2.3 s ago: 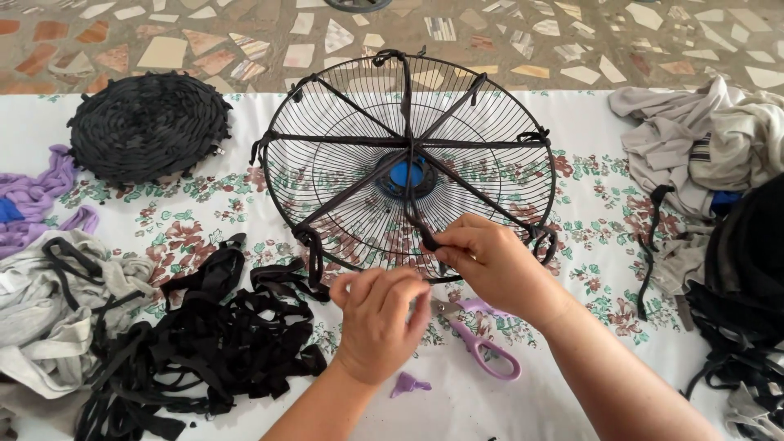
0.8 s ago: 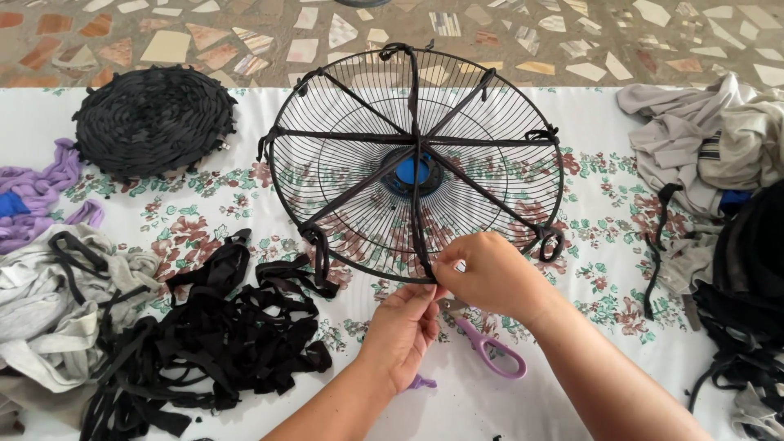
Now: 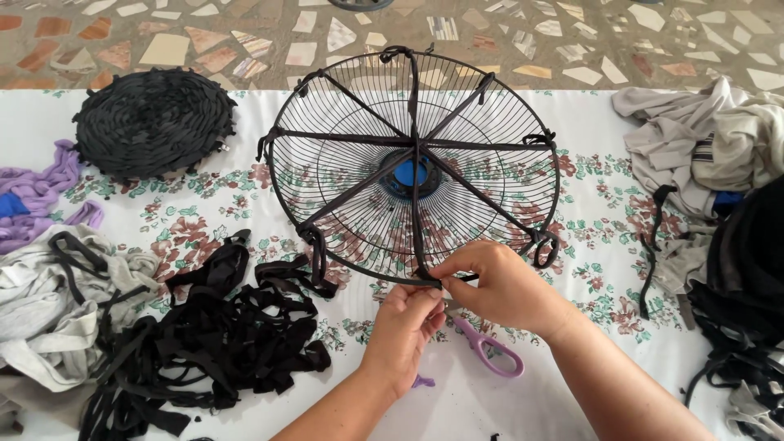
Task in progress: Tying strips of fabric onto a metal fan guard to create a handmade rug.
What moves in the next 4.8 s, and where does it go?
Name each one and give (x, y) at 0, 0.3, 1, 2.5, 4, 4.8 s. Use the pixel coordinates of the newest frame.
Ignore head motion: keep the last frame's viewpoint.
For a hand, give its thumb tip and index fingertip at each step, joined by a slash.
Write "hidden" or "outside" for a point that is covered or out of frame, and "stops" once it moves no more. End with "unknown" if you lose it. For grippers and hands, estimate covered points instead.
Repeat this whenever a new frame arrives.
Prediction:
black fabric strip: (415, 192) (417, 193) (428, 196) (426, 192) (416, 193) (448, 168)
left hand: (433, 288)/(431, 286) (434, 291)/(437, 296) (449, 333)/(434, 334) (417, 303)/(434, 283) (426, 294)/(427, 301) (428, 294)/(428, 297)
right hand: (451, 284)/(434, 273) (449, 282)/(435, 271) (443, 289)/(424, 298) (441, 314)/(446, 309) (413, 248)/(435, 241) (446, 201)/(436, 203)

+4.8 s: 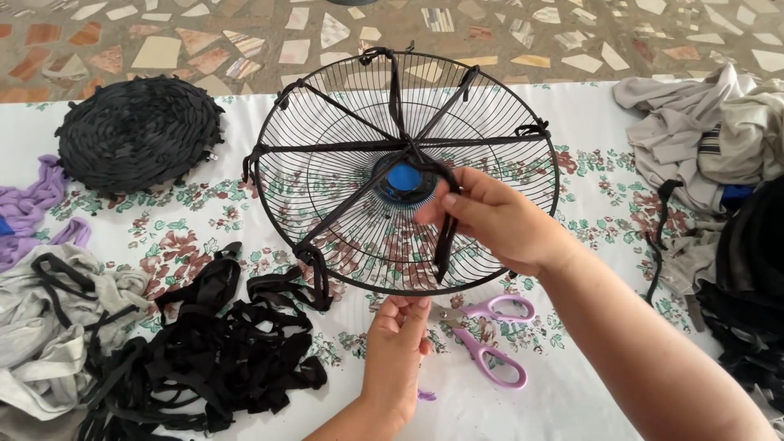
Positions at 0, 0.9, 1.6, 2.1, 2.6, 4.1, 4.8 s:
black fabric strip: (439, 172) (404, 194) stops
right hand: (437, 206)/(428, 208) (413, 270)/(416, 259) (413, 282)/(418, 275) (419, 285)/(425, 278) (422, 285)/(425, 281) (436, 287)/(415, 284) (415, 290)/(417, 279)

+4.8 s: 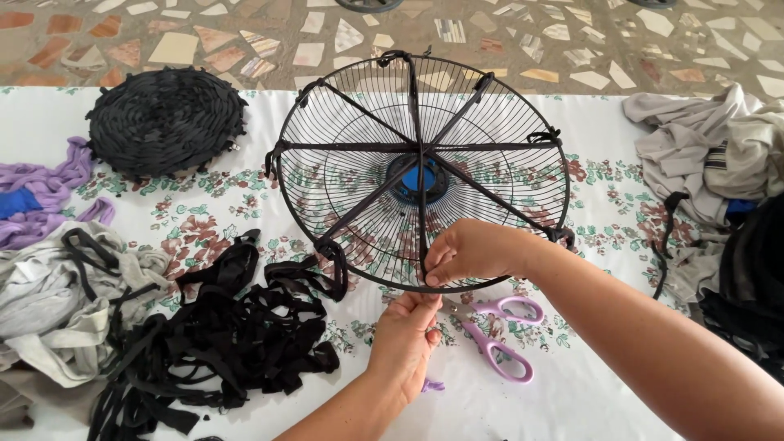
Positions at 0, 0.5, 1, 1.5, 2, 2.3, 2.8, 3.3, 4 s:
black fabric strip: (421, 196) (426, 199) (422, 202) (436, 205) (428, 200) (423, 200) (432, 203) (432, 204) (413, 203)
left hand: (435, 292)/(430, 300) (430, 293)/(426, 296) (432, 293)/(435, 299) (444, 320)/(446, 329) (442, 316)/(427, 317) (441, 313)/(457, 284) (418, 293)/(425, 278) (416, 294)/(420, 287) (438, 283)/(432, 286)
right hand: (428, 284)/(429, 274) (441, 293)/(439, 282) (446, 300)/(434, 280) (466, 308)/(467, 297) (451, 295)/(440, 306) (448, 306)/(443, 317) (467, 301)/(471, 297) (468, 308)/(472, 303) (454, 296)/(463, 287)

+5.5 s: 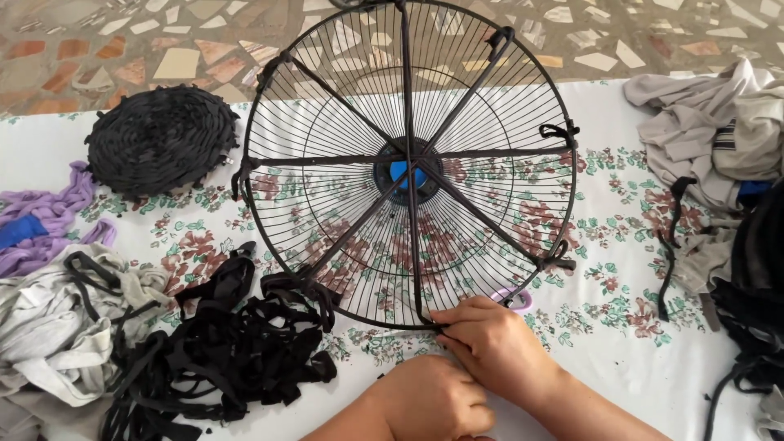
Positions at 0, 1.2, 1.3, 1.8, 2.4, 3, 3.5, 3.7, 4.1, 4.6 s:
round black metal fan guard: (409, 164) (408, 183) (409, 182) (412, 181) (405, 179) (400, 177) (407, 175) stops
left hand: (473, 428)/(458, 421) (444, 283)/(420, 285) (453, 287)/(427, 292) (449, 257)/(443, 265) (444, 260)/(442, 257) (442, 275)/(441, 263) (440, 318)/(432, 288) (438, 314)/(431, 300) (445, 309)/(435, 301) (444, 304)/(426, 299)
right hand: (441, 343)/(447, 339) (456, 329)/(459, 321) (454, 326)/(456, 320) (480, 284)/(479, 272) (464, 266)/(456, 261) (462, 290)/(447, 275) (458, 292)/(447, 273) (454, 290)/(449, 274) (458, 293)/(460, 290) (459, 303)/(449, 288)

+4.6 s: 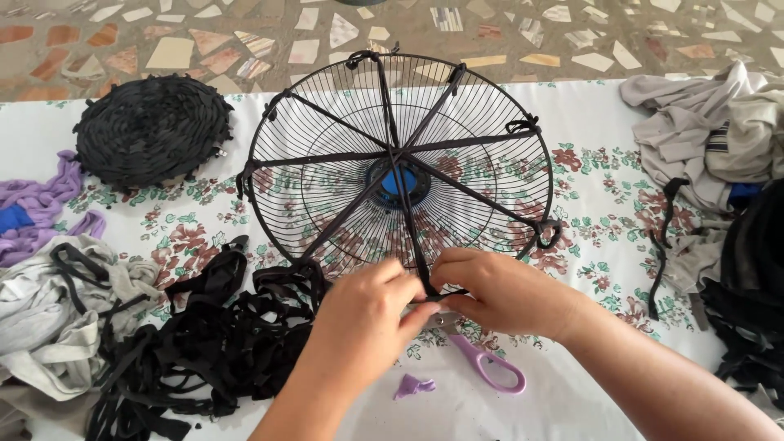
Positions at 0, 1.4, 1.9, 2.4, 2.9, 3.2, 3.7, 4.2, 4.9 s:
black fabric strip: (407, 208) (409, 216) (396, 206) (411, 210) (399, 211) (394, 212) (408, 212) (398, 211) (439, 223)
left hand: (432, 306)/(414, 301) (444, 360)/(427, 358) (428, 264)/(423, 264) (453, 296)/(455, 282) (439, 309)/(424, 298) (434, 316)/(416, 298) (426, 316)/(422, 302) (431, 307)/(429, 301) (415, 283)/(426, 273)
right hand: (448, 305)/(438, 289) (449, 309)/(434, 307) (459, 308)/(475, 308) (435, 258)/(437, 271) (446, 313)/(445, 295) (438, 314)/(436, 302) (440, 310)/(442, 294) (443, 313)/(430, 304) (438, 357)/(435, 334)

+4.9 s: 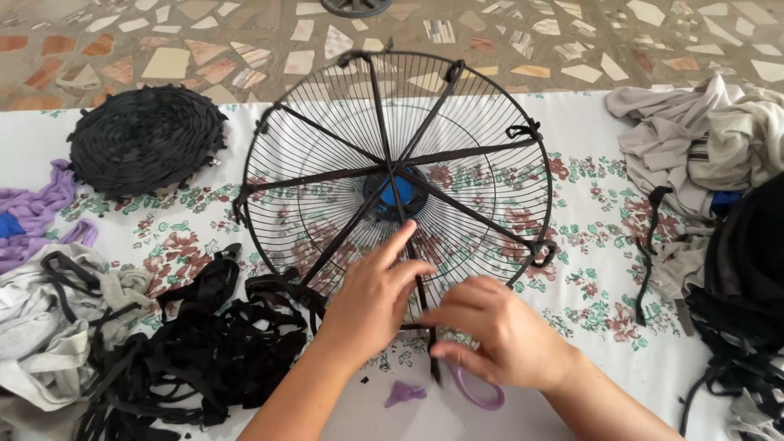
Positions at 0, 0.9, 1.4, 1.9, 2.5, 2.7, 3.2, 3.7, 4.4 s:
round black metal fan guard: (396, 186) (397, 188) (416, 168) (421, 176) (406, 164) stops
black fabric strip: hidden hidden hidden hidden hidden (298, 301) (305, 306) (465, 294) (429, 345)
left hand: (412, 286)/(423, 276) (395, 188)/(398, 157) (361, 248)/(366, 236) (336, 277)/(349, 269) (404, 320)/(406, 313) (431, 373)/(440, 362) (424, 354)/(435, 331) (403, 319)/(406, 317) (413, 344)/(427, 359)
right hand: (434, 359)/(432, 336) (417, 343)/(408, 280) (456, 284)/(428, 252) (461, 288)/(460, 256) (409, 350)/(396, 339) (349, 345)/(326, 328) (372, 329)/(355, 328) (568, 276)/(562, 275) (443, 359)/(427, 299)

